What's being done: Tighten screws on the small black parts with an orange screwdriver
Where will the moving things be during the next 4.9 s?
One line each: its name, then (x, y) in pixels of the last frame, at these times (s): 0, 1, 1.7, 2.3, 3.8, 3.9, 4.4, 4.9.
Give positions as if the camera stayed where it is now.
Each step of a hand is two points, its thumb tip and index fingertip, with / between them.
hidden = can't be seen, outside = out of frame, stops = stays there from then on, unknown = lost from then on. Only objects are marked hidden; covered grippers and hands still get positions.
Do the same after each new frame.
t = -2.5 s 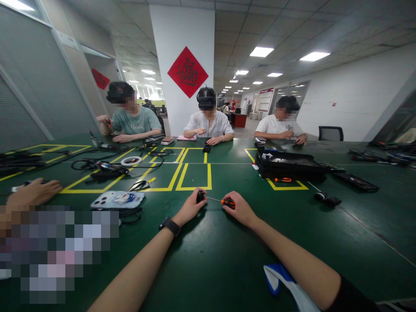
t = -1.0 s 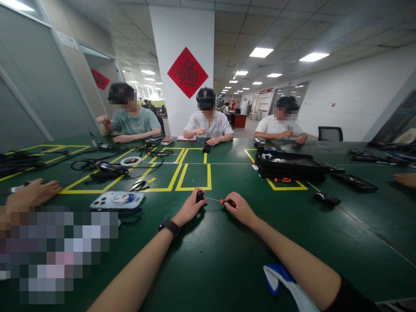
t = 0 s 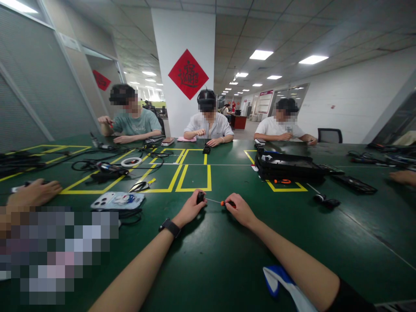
right hand: (227, 204)/(226, 205) (230, 201)/(228, 205) (235, 209)/(234, 207) (232, 203)/(228, 199) (231, 208)/(230, 202) stops

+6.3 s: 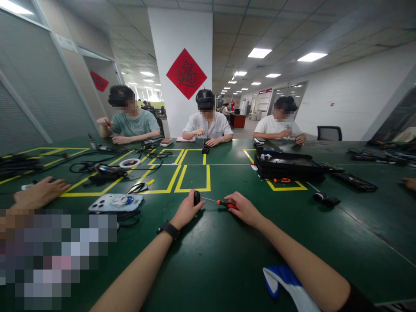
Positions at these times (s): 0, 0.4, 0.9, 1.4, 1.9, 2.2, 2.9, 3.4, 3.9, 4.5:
left hand: (204, 200)/(201, 195) (201, 200)/(201, 191) (203, 199)/(200, 191) (201, 199)/(200, 192) (201, 198)/(201, 191) (201, 199)/(202, 192) (203, 201)/(203, 188) (202, 199)/(202, 186) (202, 198)/(201, 186) (203, 199)/(203, 189)

